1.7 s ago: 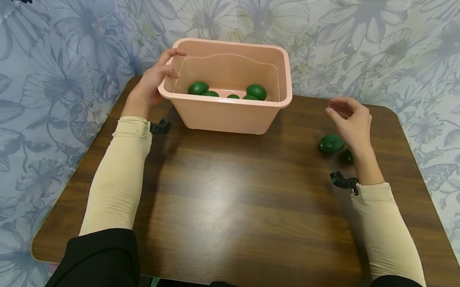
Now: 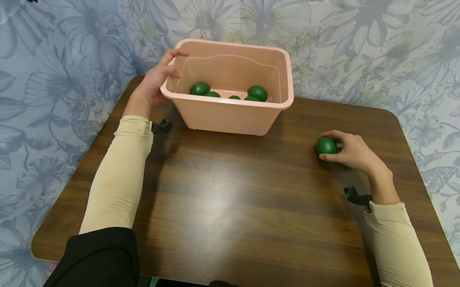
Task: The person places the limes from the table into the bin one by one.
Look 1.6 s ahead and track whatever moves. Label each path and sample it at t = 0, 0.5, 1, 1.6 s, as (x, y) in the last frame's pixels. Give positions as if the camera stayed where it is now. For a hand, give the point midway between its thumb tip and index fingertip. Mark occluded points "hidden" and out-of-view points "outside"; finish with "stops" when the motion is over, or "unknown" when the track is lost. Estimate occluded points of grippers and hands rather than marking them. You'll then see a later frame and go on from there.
green lime: (326, 147) (324, 129) (325, 109) (318, 91)
right hand: (314, 146) (315, 127) (315, 106) (309, 87)

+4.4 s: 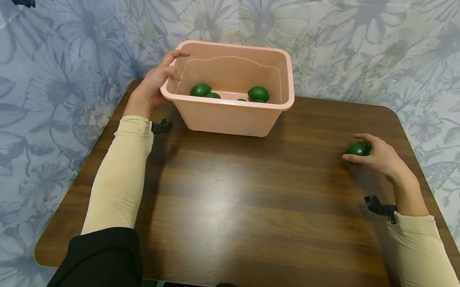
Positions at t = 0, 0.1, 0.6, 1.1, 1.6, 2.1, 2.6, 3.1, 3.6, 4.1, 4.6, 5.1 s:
green lime: (359, 150) (359, 151) (357, 153) (357, 153) (352, 151) (327, 137) (308, 124) (302, 119) (322, 80) (301, 63) (276, 71) (264, 93)
right hand: (344, 144) (345, 147) (343, 151) (343, 151) (339, 149) (314, 135) (296, 123) (291, 119) (315, 79) (293, 62) (268, 69) (273, 72)

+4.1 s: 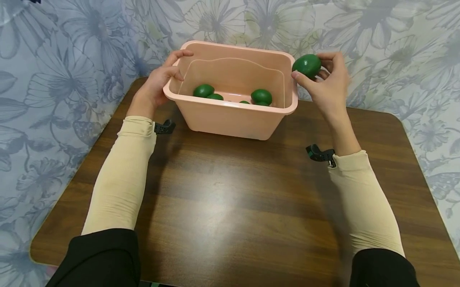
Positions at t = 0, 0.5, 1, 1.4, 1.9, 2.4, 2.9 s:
green lime: (307, 67) (281, 74) (269, 95) stops
right hand: (299, 66) (273, 72) (278, 75) stops

